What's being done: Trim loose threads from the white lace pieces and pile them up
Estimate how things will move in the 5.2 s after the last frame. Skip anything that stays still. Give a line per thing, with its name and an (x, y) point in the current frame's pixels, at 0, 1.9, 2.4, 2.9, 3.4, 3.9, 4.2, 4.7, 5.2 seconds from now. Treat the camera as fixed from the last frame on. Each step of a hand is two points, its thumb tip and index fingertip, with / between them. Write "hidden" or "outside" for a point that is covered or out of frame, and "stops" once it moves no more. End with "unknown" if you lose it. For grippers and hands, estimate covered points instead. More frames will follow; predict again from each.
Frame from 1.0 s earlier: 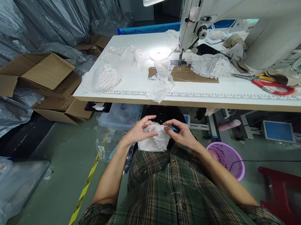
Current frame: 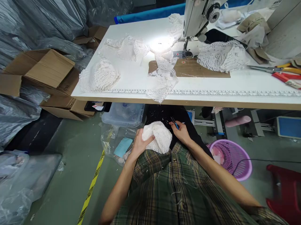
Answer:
blue thread snips: (175, 124) hidden hidden hidden (175, 128) (179, 127) (169, 121) (172, 119) (175, 116)
white lace piece: (158, 137) (100, 70) stops
white lace piece: (161, 86) (161, 86) (160, 86) (141, 110) (163, 134) (166, 137) (162, 130) (157, 130) (154, 127)
chain of white lace pieces: (166, 59) (166, 59) (164, 63) (154, 62) (170, 54) stops
left hand: (154, 137)/(149, 134) (104, 91)/(106, 88) (159, 107)/(160, 97) (145, 126)/(148, 128) (166, 150)/(166, 149) (167, 130)/(168, 124) (164, 127)/(165, 126) (161, 125)/(161, 127) (159, 120)/(159, 123)

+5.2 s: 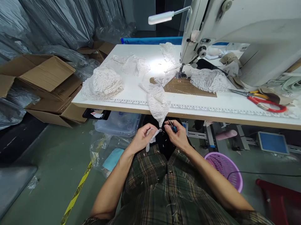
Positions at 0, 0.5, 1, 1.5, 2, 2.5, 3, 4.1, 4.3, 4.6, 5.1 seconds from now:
blue thread snips: (173, 127) (172, 154) (176, 142) (176, 144) (176, 143) (177, 142) (177, 140) (172, 141) (171, 142) (170, 143) (172, 139)
white lace piece: (153, 137) (158, 148) (169, 151) (160, 146) (160, 147) (157, 149) (164, 148) (165, 153) (164, 157) (163, 154) (160, 148)
left hand: (159, 130)/(158, 133) (144, 131)/(146, 134) (170, 146)/(166, 146) (164, 141)/(162, 138) (162, 139)/(163, 140) (162, 142)/(156, 147) (159, 146)/(157, 133) (162, 151)/(160, 151) (162, 150)/(160, 149) (161, 146)/(158, 145) (155, 148)/(155, 140)
right hand: (164, 127)/(164, 127) (165, 157)/(171, 165) (175, 148)/(174, 152) (167, 144)/(164, 144) (163, 133)/(163, 141) (161, 138)/(164, 145) (169, 143)/(170, 146) (163, 143)/(161, 143) (161, 144)/(160, 144) (161, 145)/(160, 146) (162, 141)/(162, 142)

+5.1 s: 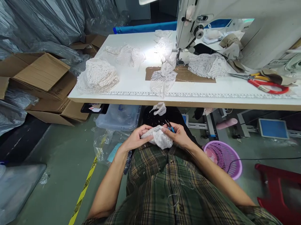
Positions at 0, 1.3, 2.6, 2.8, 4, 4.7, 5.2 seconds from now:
blue thread snips: (171, 128) (173, 134) (162, 126) (174, 125) (163, 126) (173, 123) (181, 120)
white lace piece: (159, 109) (156, 145) (150, 138) (150, 138) hidden hidden hidden
white lace piece: (163, 83) (163, 83) (157, 108) (157, 119) (159, 136) (160, 137) (168, 134)
left hand: (155, 137)/(154, 130) (157, 134)/(153, 133) (157, 115)/(153, 111) (161, 122)/(159, 126) (161, 132)/(161, 133) (161, 131)/(160, 134) (153, 137)/(153, 128)
right hand: (161, 130)/(161, 131) (164, 135)/(162, 139) (164, 127)/(162, 131) (162, 126)/(164, 125) (164, 123)/(163, 131) (162, 130)/(163, 133) (174, 125)/(175, 129)

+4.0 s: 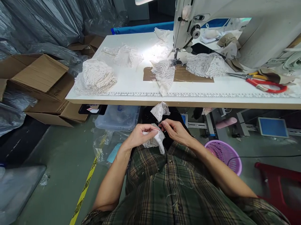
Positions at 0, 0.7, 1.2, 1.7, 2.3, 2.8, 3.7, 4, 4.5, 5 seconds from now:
blue thread snips: (161, 127) (171, 124) (179, 121) (168, 123) (167, 133) (167, 136) (170, 132) (170, 132) (170, 131) (169, 130)
white lace piece: (157, 137) (158, 138) (167, 135) (156, 134) (159, 144) (154, 140) (153, 138) stops
left hand: (159, 133)/(159, 134) (160, 132)/(159, 135) (151, 138)/(152, 128) (158, 143)/(158, 139) (158, 139)/(157, 139) (156, 136)/(152, 135) (155, 138)/(152, 134) (153, 136)/(151, 134) (152, 134)/(146, 134) (150, 131)/(144, 124)
right hand: (162, 123)/(161, 132) (160, 130)/(161, 134) (172, 126)/(174, 129) (161, 125)/(161, 125) (156, 136)/(161, 135) (158, 140)/(159, 139) (159, 135)/(161, 136) (159, 135)/(161, 136) (158, 136)/(162, 135) (159, 133)/(159, 134)

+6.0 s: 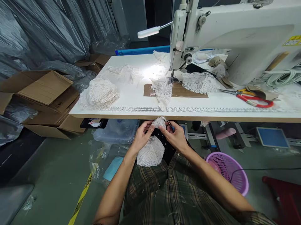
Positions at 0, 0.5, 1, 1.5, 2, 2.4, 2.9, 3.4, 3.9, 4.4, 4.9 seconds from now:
blue thread snips: (172, 127) (174, 174) (163, 146) (157, 147) (162, 145) (168, 142) (168, 152) (170, 154) (159, 144) hidden hidden
white lace piece: (159, 123) (154, 164) (153, 156) (152, 154) (150, 154) (149, 156) hidden hidden hidden hidden hidden
white lace piece: (163, 92) (163, 92) (163, 92) (163, 92) (163, 92) (161, 124) (151, 155) (158, 161) (158, 160) (155, 160) (154, 160)
left hand: (155, 127)/(155, 123) (154, 148)/(162, 152) (156, 152)/(155, 150) (154, 150)/(155, 151) (153, 142)/(152, 142) (163, 134)/(163, 135) (160, 171)/(153, 178) (163, 152)/(163, 148) (159, 151)/(160, 150) (160, 153)/(155, 157) (159, 154)/(157, 157)
right hand: (161, 129)/(164, 128) (164, 177)/(166, 182) (164, 145)/(163, 155) (158, 145)/(158, 154) (163, 144)/(160, 152) (172, 141)/(164, 149) (157, 158)/(160, 159) (162, 159)/(165, 160) (160, 144)/(163, 151) (159, 148)/(162, 153) (159, 147)/(163, 155)

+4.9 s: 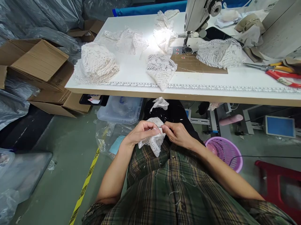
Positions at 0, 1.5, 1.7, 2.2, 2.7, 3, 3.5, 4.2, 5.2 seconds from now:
blue thread snips: hidden (169, 126) (168, 127) (166, 130) (170, 130) (170, 130) (170, 126) (176, 122) (171, 124)
white lace piece: (156, 139) (158, 137) (157, 137) (154, 133) (156, 133) (156, 134) (156, 134) (153, 132) (94, 60)
left hand: (161, 133)/(159, 137) (160, 135)/(158, 134) (160, 133)/(159, 133) (158, 132)/(154, 130) (156, 131)/(152, 130) (154, 128)/(150, 129) (157, 132)/(152, 122) (151, 131)/(145, 130) (75, 43)/(69, 45)
right hand: (162, 127)/(165, 135) (158, 131)/(154, 130) (159, 132)/(157, 131) (158, 135)/(160, 132) (161, 132)/(160, 134) (160, 133)/(158, 133) (161, 131)/(160, 129) (170, 121)/(171, 126) (166, 123)/(165, 124)

